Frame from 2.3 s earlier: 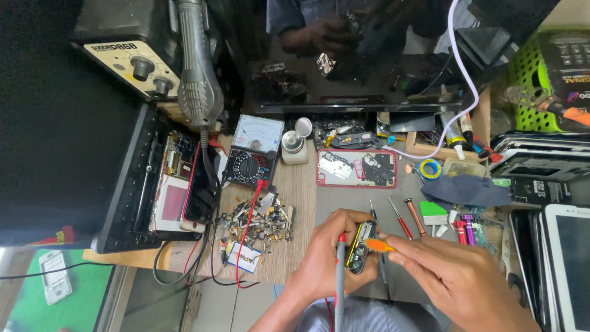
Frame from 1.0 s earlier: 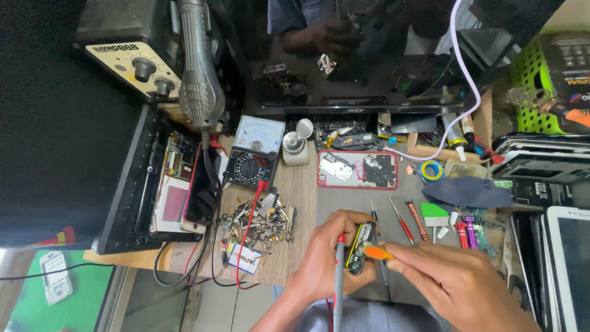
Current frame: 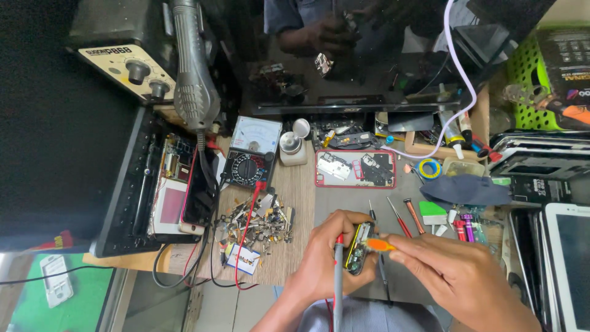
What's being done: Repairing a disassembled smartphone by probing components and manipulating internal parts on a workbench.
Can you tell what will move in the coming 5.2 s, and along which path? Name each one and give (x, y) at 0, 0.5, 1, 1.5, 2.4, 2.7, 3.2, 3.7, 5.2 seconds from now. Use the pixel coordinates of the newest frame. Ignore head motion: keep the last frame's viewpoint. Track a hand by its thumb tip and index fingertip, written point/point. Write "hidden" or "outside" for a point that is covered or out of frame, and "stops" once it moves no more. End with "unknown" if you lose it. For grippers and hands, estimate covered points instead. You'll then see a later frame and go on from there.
opened smartphone: (360, 249) (357, 250) (360, 271) (372, 251) (360, 248) (350, 245) (349, 241) (352, 243) (354, 244)
orange toothbrush: (409, 255) (420, 254) (420, 265) (429, 266) (423, 261) (436, 252) (418, 255) (410, 254) (404, 258)
gray multimeter probe with red tip: (338, 278) (336, 278) (328, 287) (346, 286) (341, 278) (330, 274) (332, 270) (336, 271) (337, 272)
left hand: (368, 259)/(347, 246) (368, 260)/(344, 246) (375, 275)/(344, 252) (380, 289)/(350, 252) (359, 281)/(348, 246) (354, 266)/(339, 241) (362, 253)/(340, 238) (366, 256)/(343, 238) (366, 256)/(343, 239)
right hand: (399, 261)/(387, 237) (410, 262)/(398, 241) (389, 271)/(384, 259) (385, 289)/(395, 266) (413, 268)/(403, 251) (427, 255)/(419, 236) (409, 264)/(389, 234) (402, 263)/(384, 234) (400, 262)/(378, 237)

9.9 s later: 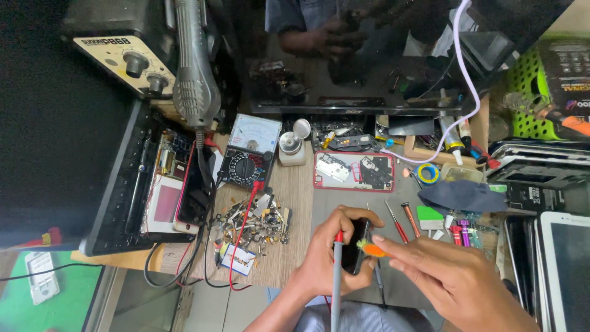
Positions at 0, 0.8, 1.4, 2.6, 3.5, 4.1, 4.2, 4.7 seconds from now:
opened smartphone: (355, 247) (355, 249) (354, 248) (353, 247) (341, 259) (341, 262) (346, 266) (349, 266)
orange toothbrush: (406, 262) (408, 259) (405, 261) (438, 223) (417, 217) stops
gray multimeter probe with red tip: (336, 275) (336, 277) (335, 276) (335, 274) (320, 287) (318, 283) (322, 284) (324, 282)
left hand: (366, 262)/(344, 242) (373, 261)/(344, 245) (368, 262)/(343, 243) (370, 259)/(343, 245) (359, 272)/(333, 255) (360, 272)/(331, 255) (365, 275)/(336, 256) (362, 270)/(338, 253)
right hand: (398, 268)/(378, 239) (400, 266)/(379, 238) (398, 266)/(379, 240) (441, 231)/(426, 204) (426, 220)/(420, 194) (368, 252)/(366, 246) (367, 254)/(372, 255) (367, 257)/(372, 257)

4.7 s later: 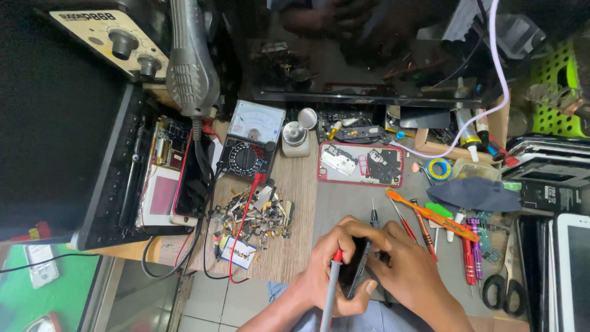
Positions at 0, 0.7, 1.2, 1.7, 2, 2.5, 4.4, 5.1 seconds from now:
opened smartphone: (355, 267) (381, 280) (382, 295) (386, 296) (383, 293) (386, 292) (340, 275) (357, 256)
gray multimeter probe with red tip: (331, 291) (361, 306) (364, 320) (366, 322) (365, 318) (369, 315) (256, 263) (281, 249)
left hand: (373, 281)/(346, 260) (410, 314)/(367, 275) outside/(372, 288) (416, 329)/(373, 291) (415, 324)/(371, 287) (418, 317)/(372, 282) (303, 226)/(320, 231) (334, 212)/(334, 219)
right hand: (371, 255)/(376, 254) (366, 297)/(367, 229) (370, 305)/(361, 242) (366, 289)/(358, 248) (373, 274)/(359, 241) (366, 281)/(354, 248) unknown

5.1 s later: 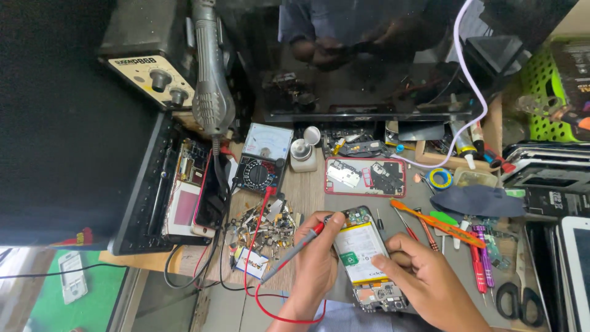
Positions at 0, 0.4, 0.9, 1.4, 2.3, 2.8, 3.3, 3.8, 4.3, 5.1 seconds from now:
opened smartphone: (363, 258) (363, 266) (382, 258) (402, 268) (380, 257) (376, 253) (386, 275) (447, 270) (390, 253) (380, 231)
gray multimeter probe with red tip: (292, 253) (295, 258) (317, 259) (317, 275) (303, 216) (301, 198) (331, 228) hidden hidden hidden
gray multimeter probe with black tip: (383, 234) (383, 234) (383, 234) (383, 234) (383, 234) (383, 234) (383, 234) (383, 234) (351, 208) (298, 199)
left hand: (341, 217)/(341, 224) (347, 221)/(347, 230) (354, 222)/(354, 219) (331, 238)/(333, 223) (307, 210)/(324, 188) (308, 193)/(315, 182) (339, 214)/(348, 210) (412, 244)/(386, 228) (346, 223)/(339, 211) (319, 216)/(325, 215)
right hand: (375, 261)/(378, 267) (374, 270)/(376, 273) (393, 249)/(387, 240) (417, 262)/(413, 242) (391, 259)/(395, 254) (388, 253)/(393, 246) (404, 270)/(405, 260) (466, 273)/(456, 250) (408, 244)/(404, 232) (389, 245)/(393, 223)

